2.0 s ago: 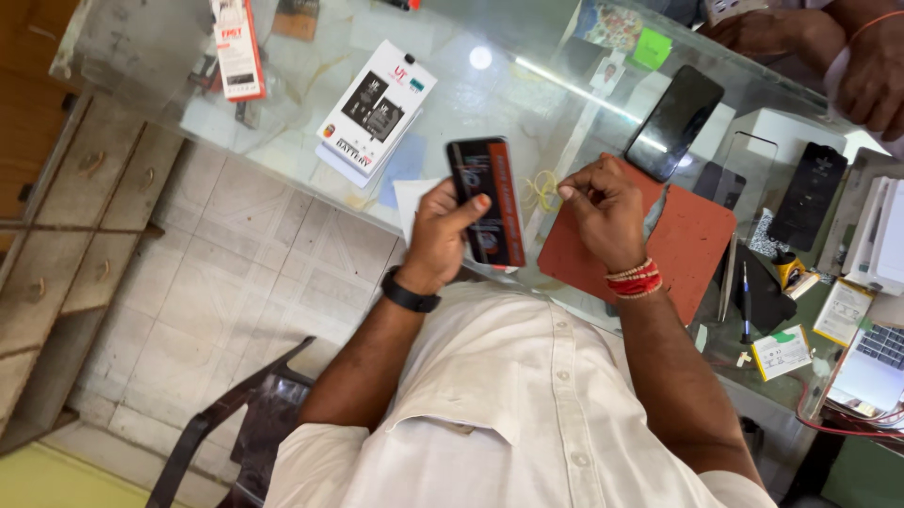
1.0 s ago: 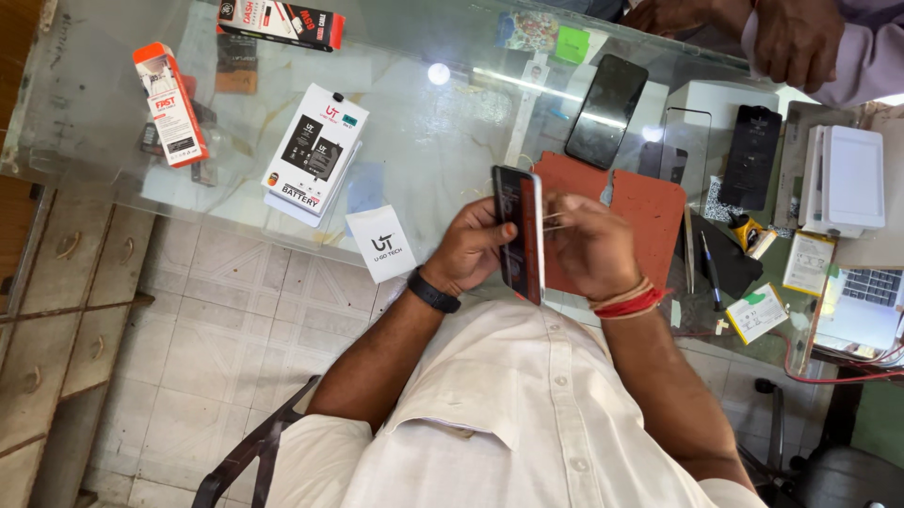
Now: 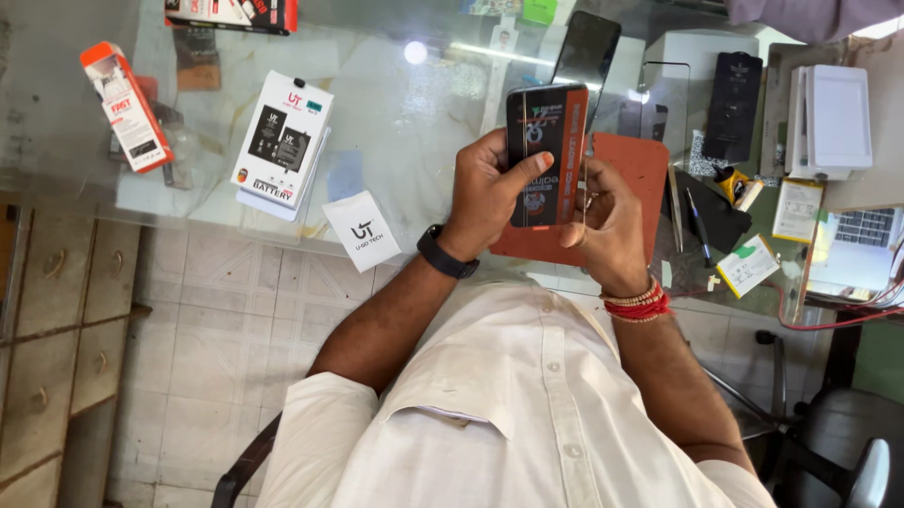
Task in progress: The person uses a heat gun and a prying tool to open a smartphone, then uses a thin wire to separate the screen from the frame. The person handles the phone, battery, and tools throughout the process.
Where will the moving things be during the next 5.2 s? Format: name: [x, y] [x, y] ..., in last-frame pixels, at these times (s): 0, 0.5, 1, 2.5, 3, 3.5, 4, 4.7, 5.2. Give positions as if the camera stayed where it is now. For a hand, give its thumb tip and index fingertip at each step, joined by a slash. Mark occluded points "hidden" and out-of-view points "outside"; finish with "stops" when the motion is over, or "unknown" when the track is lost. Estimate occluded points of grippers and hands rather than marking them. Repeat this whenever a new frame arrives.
smartphone with printed screen film and open back: [547, 155] [561, 204] [485, 85] [542, 3] [584, 180] [577, 199] [560, 185] [566, 68] [520, 14]
thin tan rubber band: [582, 183] [597, 165] [540, 141] [667, 131] [715, 132] [635, 153] [605, 166] [619, 120] [596, 135]
left hand: [545, 156]/[546, 145] [560, 204]/[563, 198] [479, 81]/[482, 73] [519, 4]/outside [584, 179]/[588, 160] [574, 196]/[577, 181] [563, 190]/[565, 178] [562, 56]/[565, 49] [502, 2]/outside
right hand: [569, 239]/[569, 160] [561, 221]/[593, 106] [586, 229]/[569, 227] [762, 175]/[683, 87] [678, 171]/[699, 71] [599, 188]/[617, 106] [579, 192]/[583, 126] [607, 180]/[612, 181] [653, 216]/[649, 212]

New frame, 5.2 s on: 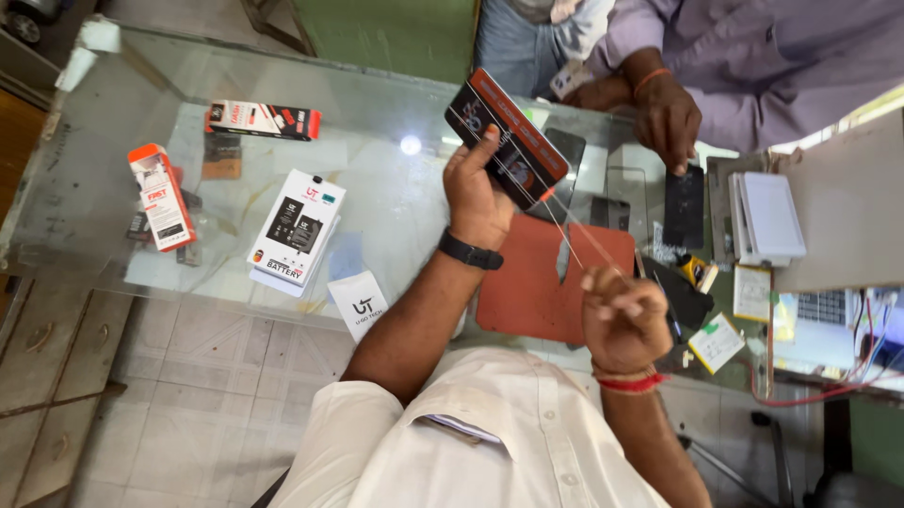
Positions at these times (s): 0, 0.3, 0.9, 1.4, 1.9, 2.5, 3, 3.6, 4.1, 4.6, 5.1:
smartphone with printed screen film and open back: [506, 138] [534, 127] [543, 142] [582, 233] [588, 243] [566, 224] [560, 221] [550, 226] [385, 218] [344, 262] [409, 239]
thin tan rubber band: [572, 233] [614, 227] [645, 236] [606, 228] [631, 234] [578, 226] [570, 219] [560, 223] [455, 240] [353, 256] [372, 250]
left hand: [492, 130]/[495, 122] [513, 120]/[519, 110] [526, 146]/[527, 131] [578, 240]/[583, 221] [583, 256]/[588, 233] [563, 220]/[568, 205] [553, 206]/[560, 201] [544, 214]/[549, 207] [386, 216]/[385, 212] [340, 260]/[341, 252] [407, 236]/[407, 230]
right hand: [625, 302]/[621, 299] [661, 270]/[702, 267] [723, 258]/[675, 182] [585, 260]/[611, 194] [596, 247]/[619, 204] [631, 240]/[649, 230] [584, 290]/[606, 277] [592, 280]/[599, 281] [520, 286]/[521, 279] [476, 252]/[471, 251] [490, 263]/[492, 257]

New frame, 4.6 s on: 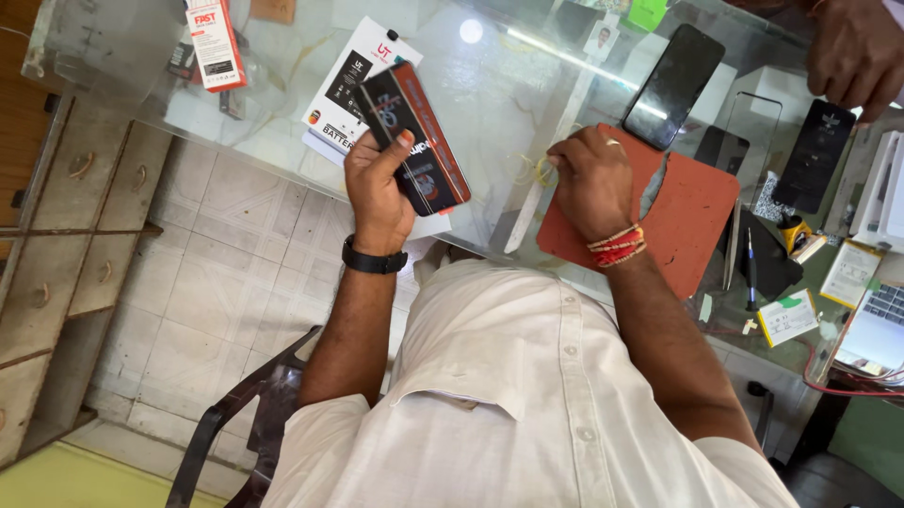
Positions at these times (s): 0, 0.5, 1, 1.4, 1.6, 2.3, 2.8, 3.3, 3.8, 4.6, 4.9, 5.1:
smartphone with printed screen film and open back: [411, 138] [488, 127] [453, 133] [444, 143] [460, 156] [539, 185] [543, 198] [540, 199] [581, 210] [636, 177] [629, 113] [662, 148]
thin tan rubber band: [422, 133] [444, 131] [466, 129] [456, 137] hidden hidden hidden hidden hidden hidden hidden hidden
thin tan rubber band: hidden hidden [554, 171] [545, 170] [551, 163] [573, 186] [580, 206] [637, 174] [622, 203] [683, 186] [709, 209] [689, 194]
left hand: [408, 134]/[409, 124] [486, 122]/[488, 115] [447, 126]/[450, 119] [438, 137]/[441, 128] [455, 149]/[459, 142] [535, 172]/[553, 166] [544, 186]/[552, 180] [545, 189]/[552, 182] [582, 199]/[601, 183] [626, 162]/[637, 151] [635, 111]/[635, 101] [660, 152]/[660, 139]
right hand: [556, 158]/[552, 157] [569, 175]/[574, 169] [557, 181]/[554, 179] [546, 183]/[551, 182] [560, 163]/[564, 165] [577, 186]/[576, 183] [592, 197]/[590, 200] [644, 187]/[644, 185] [638, 208]/[631, 206] [710, 200]/[705, 174] [687, 216]/[696, 165] [689, 235]/[660, 175]

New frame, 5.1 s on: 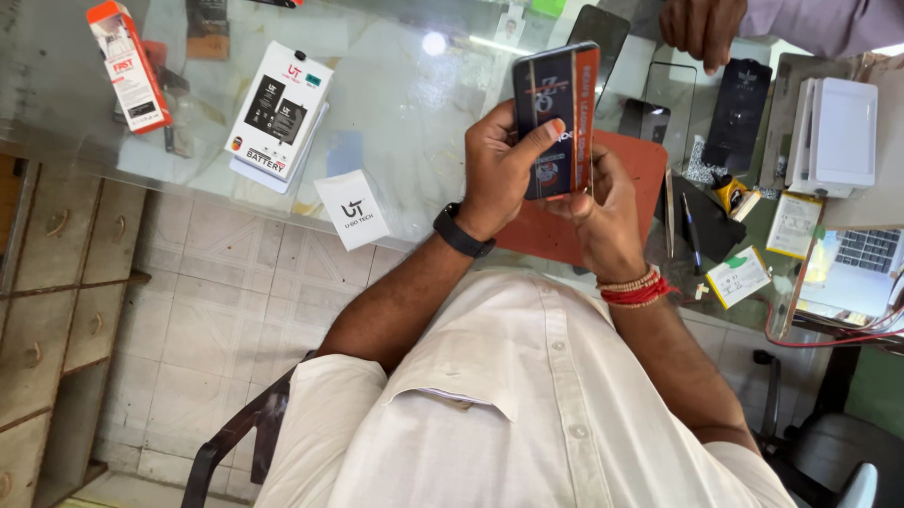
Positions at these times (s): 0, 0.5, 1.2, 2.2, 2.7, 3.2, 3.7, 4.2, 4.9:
smartphone with printed screen film and open back: [555, 121] [570, 152] [584, 193] [522, 64] [492, 6] [534, 21] [601, 145] [574, 164] [570, 187]
thin tan rubber band: [589, 162] [589, 158] [604, 136] [564, 172] [608, 134] [610, 112] [645, 104] [585, 157] hidden
left hand: [554, 125]/[554, 113] [571, 156]/[571, 150] [580, 197]/[586, 184] [515, 62]/[522, 52] outside [519, 25]/[522, 9] [593, 154]/[598, 137] [567, 181]/[566, 167] [566, 204]/[565, 186]
right hand: [584, 201]/[568, 149] [592, 194]/[580, 143] [594, 171]/[593, 104] [617, 234]/[581, 203] [690, 200]/[701, 202] [669, 141]/[655, 55] [581, 151]/[634, 53] [597, 175]/[615, 147] [589, 186]/[602, 170]

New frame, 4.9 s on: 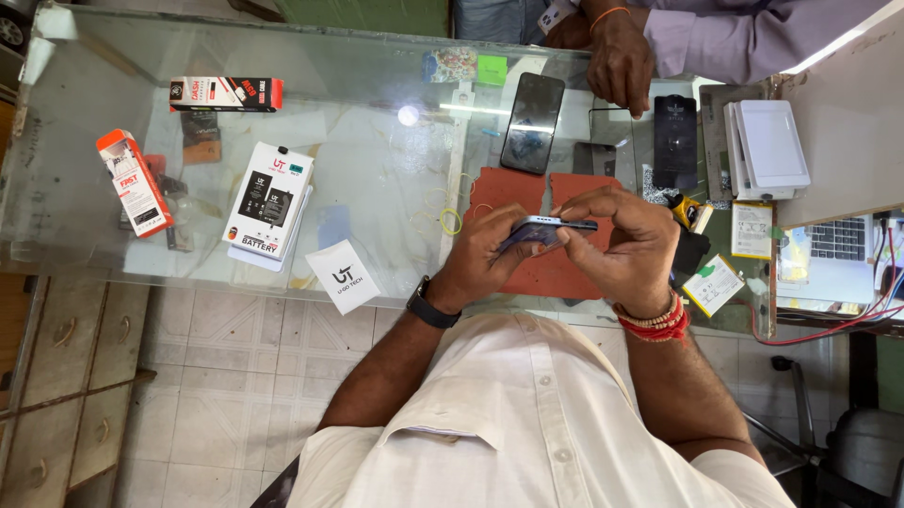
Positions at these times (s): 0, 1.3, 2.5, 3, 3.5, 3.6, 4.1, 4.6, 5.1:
smartphone with printed screen film and open back: [544, 233] [552, 254] [537, 226] [542, 222] [533, 224] [532, 224] [540, 229] [537, 225] [558, 240]
left hand: [544, 248]/[540, 231] [549, 265]/[544, 247] [531, 236]/[521, 217] [547, 239]/[538, 204] [541, 226]/[533, 215] [541, 223]/[532, 213] [550, 214]/[543, 208] [552, 219]/[543, 214] [565, 245]/[561, 228]
right hand: [560, 230]/[568, 214] [560, 255]/[586, 244] [555, 237]/[559, 216] [571, 226]/[573, 209] [553, 229]/[556, 210] [553, 225]/[555, 209] [555, 220]/[574, 206] [549, 228]/[558, 203] [554, 249]/[578, 205]

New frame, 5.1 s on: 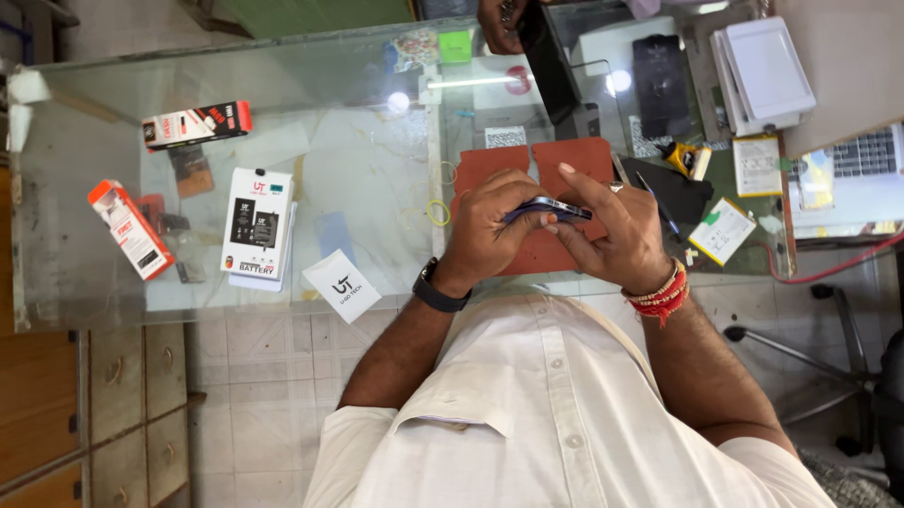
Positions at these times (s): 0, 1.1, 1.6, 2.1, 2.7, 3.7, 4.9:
smartphone with printed screen film and open back: [547, 212] [365, 228] [388, 265] [460, 259] [451, 232] [436, 229] [455, 221]
thin tan rubber band: [472, 199] [472, 199] [471, 199] [495, 221] [532, 220] [507, 207] [531, 184]
left hand: [556, 215]/[548, 199] [360, 220]/[376, 202] [372, 249]/[384, 238] [446, 239]/[462, 229] [452, 222]/[462, 207] [433, 199]/[441, 189] [446, 187]/[455, 174]
right hand: [545, 222]/[561, 172] [508, 224]/[514, 222] [471, 199]/[474, 200] [502, 221]/[497, 239] [541, 226]/[520, 213] [600, 210]/[587, 232] [692, 210]/[657, 218]

